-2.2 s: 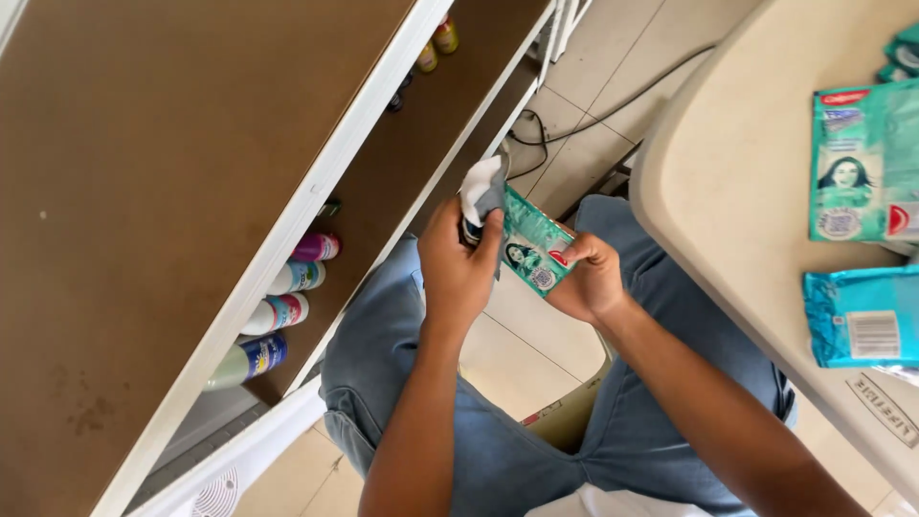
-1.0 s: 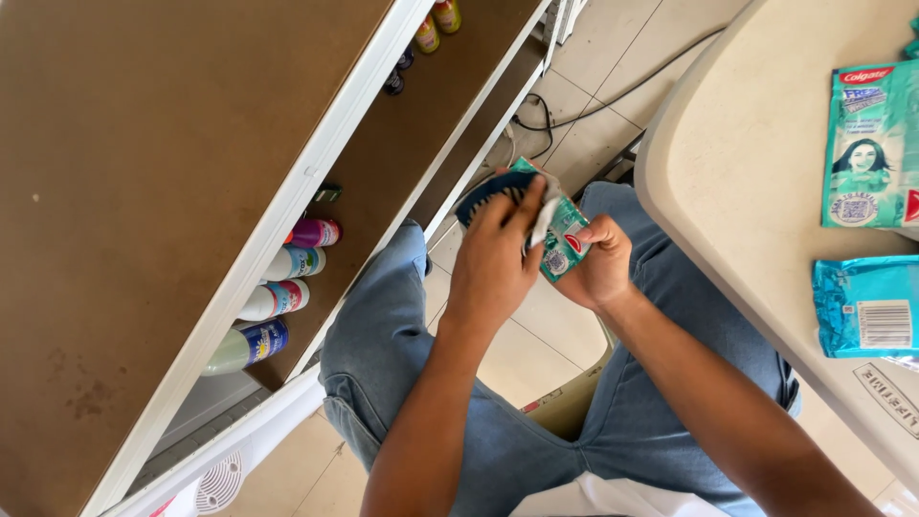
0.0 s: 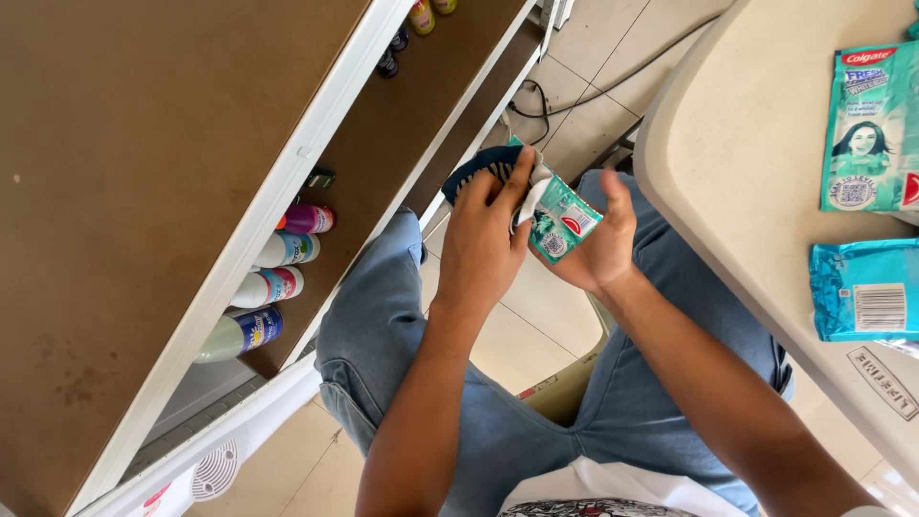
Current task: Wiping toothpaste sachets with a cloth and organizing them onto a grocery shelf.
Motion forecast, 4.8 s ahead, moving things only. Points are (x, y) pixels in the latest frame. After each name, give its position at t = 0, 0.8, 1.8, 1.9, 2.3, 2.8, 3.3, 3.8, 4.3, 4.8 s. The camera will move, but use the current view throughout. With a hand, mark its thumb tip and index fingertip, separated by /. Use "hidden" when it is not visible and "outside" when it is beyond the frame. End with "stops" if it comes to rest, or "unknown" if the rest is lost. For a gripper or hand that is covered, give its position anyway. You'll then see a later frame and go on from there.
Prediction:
teal Colgate toothpaste sachet: (553, 211) (547, 200) (548, 200) (547, 203) (537, 194) (537, 194) (535, 193) (531, 192) (540, 193) (534, 207)
navy, grey and white striped cloth: (497, 177) (527, 204) (529, 199) (521, 196) (524, 198) (526, 197) (541, 207) (540, 210) (507, 183) (479, 183)
left hand: (529, 226)/(535, 152) (542, 252)/(567, 182) (543, 256)/(580, 196) (535, 245)/(563, 180) (539, 248)/(562, 177) (547, 252)/(580, 189) (546, 261)/(594, 207) (546, 263)/(590, 205) (528, 232)/(545, 180) (495, 180)/(484, 172)
right hand: (598, 197)/(525, 176) (622, 157)/(515, 151) (630, 153)/(512, 152) (626, 156)/(513, 153) (567, 182)/(533, 189) (577, 176)/(536, 186) (571, 176)/(529, 187) (569, 175)/(528, 188) (585, 169)/(517, 175) (572, 197)/(520, 188)

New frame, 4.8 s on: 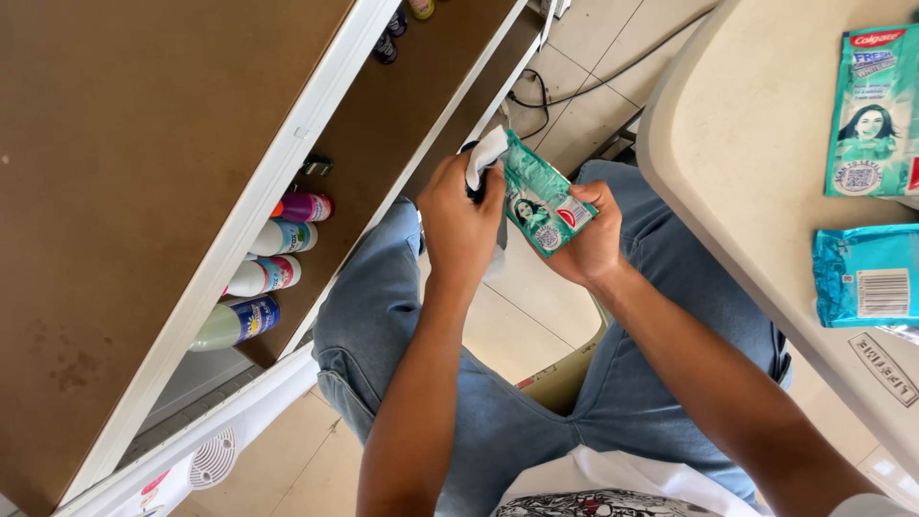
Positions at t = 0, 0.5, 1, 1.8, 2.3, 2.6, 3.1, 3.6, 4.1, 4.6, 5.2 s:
navy, grey and white striped cloth: (485, 169) (495, 202) (490, 188) (483, 162) (484, 157) (480, 143) (508, 153) (503, 144) (508, 146) (529, 159) (540, 167)
left hand: (502, 167)/(491, 158) (506, 166)/(494, 163) (499, 166)/(487, 165) (500, 157)/(482, 149) (506, 163)/(490, 147) (498, 163)/(487, 140) (514, 175)/(506, 148) (513, 166)/(501, 144) (527, 173)/(516, 151) (542, 186)/(534, 164) (551, 191)/(544, 167)
right hand: (579, 186)/(526, 177) (577, 195)/(523, 167) (579, 192)/(522, 164) (568, 191)/(521, 191) (568, 186)/(524, 187) (568, 187)/(523, 187) (572, 185)/(521, 180) (575, 168)/(512, 175) (610, 148)/(514, 160) (612, 144)/(510, 151) (614, 143)/(520, 161)

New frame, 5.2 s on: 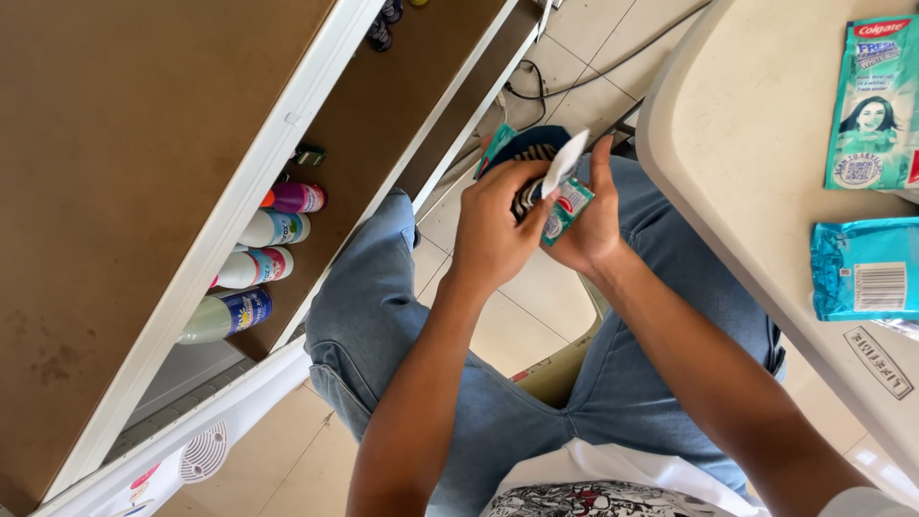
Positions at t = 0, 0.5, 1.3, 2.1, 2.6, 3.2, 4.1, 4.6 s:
teal Colgate toothpaste sachet: (541, 190) (526, 177) (533, 187) (543, 170) (534, 165) (533, 167) (539, 173) (534, 167)
navy, grey and white striped cloth: (540, 164) (560, 174) (549, 169) (560, 182) (561, 190) (559, 193) (549, 183) (559, 197)
left hand: (551, 188)/(544, 164) (569, 205)/(563, 179) (567, 200)/(558, 177) (558, 213)/(556, 185) (565, 230)/(567, 201) (562, 223)/(559, 197) (549, 215)/(547, 189) (553, 229)/(554, 200)
right hand: (614, 140)/(520, 159) (605, 145)/(529, 153) (600, 153)/(529, 162) (630, 138)/(520, 141) (613, 143)/(535, 173) (614, 138)/(517, 129) (613, 145)/(528, 128) (613, 152)/(534, 146)

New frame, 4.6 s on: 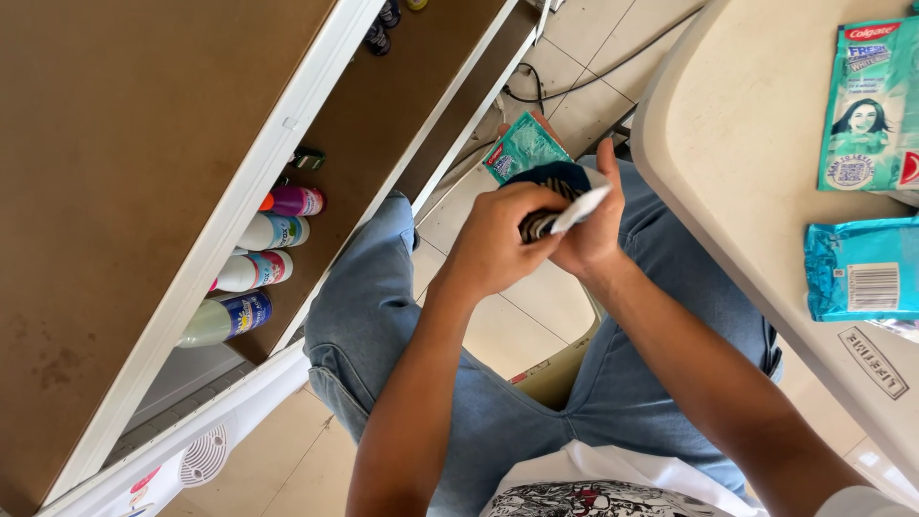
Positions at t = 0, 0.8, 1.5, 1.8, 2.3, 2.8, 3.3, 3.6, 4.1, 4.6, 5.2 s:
teal Colgate toothpaste sachet: (534, 164) (544, 188) (539, 189) (539, 184) (544, 191) (536, 189) (540, 189) (539, 190) (523, 202) (532, 209) (534, 190)
navy, grey and white striped cloth: (560, 194) (508, 154) (492, 146) (533, 180) (517, 172) (475, 146) (485, 155) (479, 157) (470, 142) (503, 162) (498, 200)
left hand: (554, 226)/(556, 197) (524, 194)/(519, 166) (511, 190)/(505, 159) (534, 218)/(534, 187) (524, 209)/(521, 181) (491, 185)/(486, 160) (496, 195)/(493, 165) (492, 187)/(484, 162) (487, 174)/(476, 149) (506, 191)/(503, 162) (510, 179)/(496, 168)
right hand: (614, 148)/(534, 143) (603, 150)/(528, 153) (583, 178)/(526, 165) (583, 185)/(526, 162) (588, 189)/(522, 137) (588, 187)/(526, 141) (587, 179)/(524, 155) (585, 181)/(520, 150) (565, 193)/(517, 184) (561, 193)/(513, 185) (562, 196)/(507, 155)

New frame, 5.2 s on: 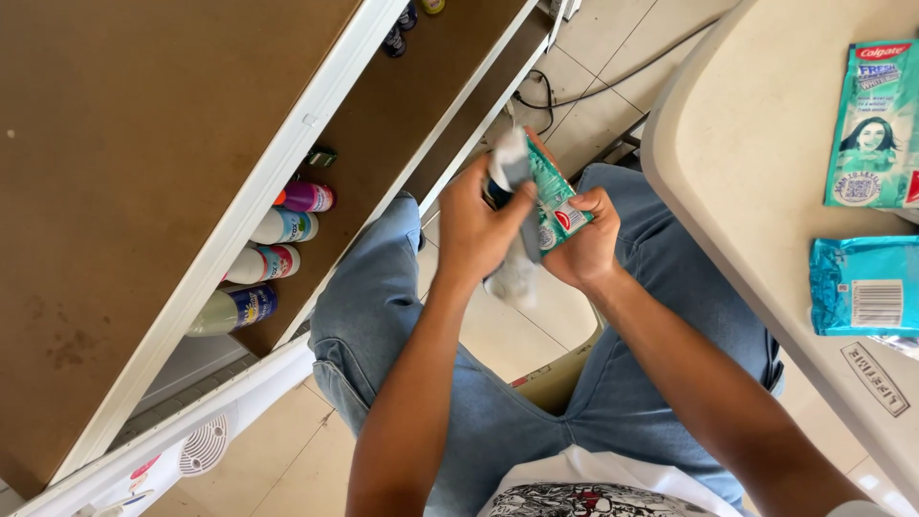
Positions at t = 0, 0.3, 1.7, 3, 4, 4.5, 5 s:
teal Colgate toothpaste sachet: (547, 194) (541, 195) (547, 169) (549, 198) (541, 216) (522, 189) (533, 175)
navy, grey and white striped cloth: (511, 201) (489, 188) (559, 195) (503, 166) (520, 167) (548, 184) (562, 212)
left hand: (525, 181)/(511, 170) (503, 163)/(489, 158) (564, 227)/(561, 203) (509, 177)/(497, 161) (532, 188)/(527, 168) (560, 218)/(555, 192) (565, 239)/(564, 214)
right hand: (574, 201)/(522, 157) (574, 203)/(527, 166) (627, 150)/(540, 158) (590, 189)/(535, 174) (595, 165)/(515, 184) (605, 156)/(521, 171) (620, 145)/(516, 160)

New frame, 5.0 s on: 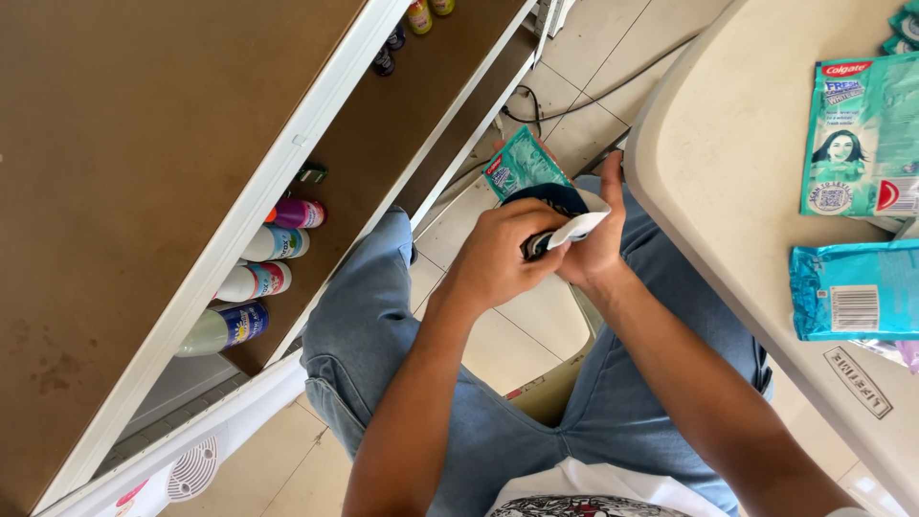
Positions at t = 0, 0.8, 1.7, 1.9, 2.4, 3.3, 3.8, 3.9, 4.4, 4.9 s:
teal Colgate toothpaste sachet: (531, 180) (535, 178) (539, 207) (527, 192) (532, 179) (542, 220) (539, 215) (544, 224) (544, 221) (531, 196)
navy, grey and white striped cloth: (560, 217) (558, 220) (478, 158) (472, 153) (562, 205) (506, 169) (497, 150) (516, 172) (545, 190) (566, 207)
left hand: (562, 243)/(562, 219) (556, 254)/(562, 226) (497, 166)/(489, 138) (508, 177)/(496, 157) (577, 252)/(579, 217) (518, 176)/(505, 170) (520, 176)/(507, 168) (531, 184)/(519, 171) (558, 209)/(547, 197) (573, 230)/(564, 214)
right hand: (617, 152)/(515, 164) (620, 161)/(521, 160) (580, 198)/(521, 174) (576, 172)/(534, 157) (604, 149)/(523, 131) (566, 196)/(519, 179) (589, 163)/(515, 176) (598, 155)/(511, 167) (603, 153)/(503, 152) (615, 156)/(507, 139)

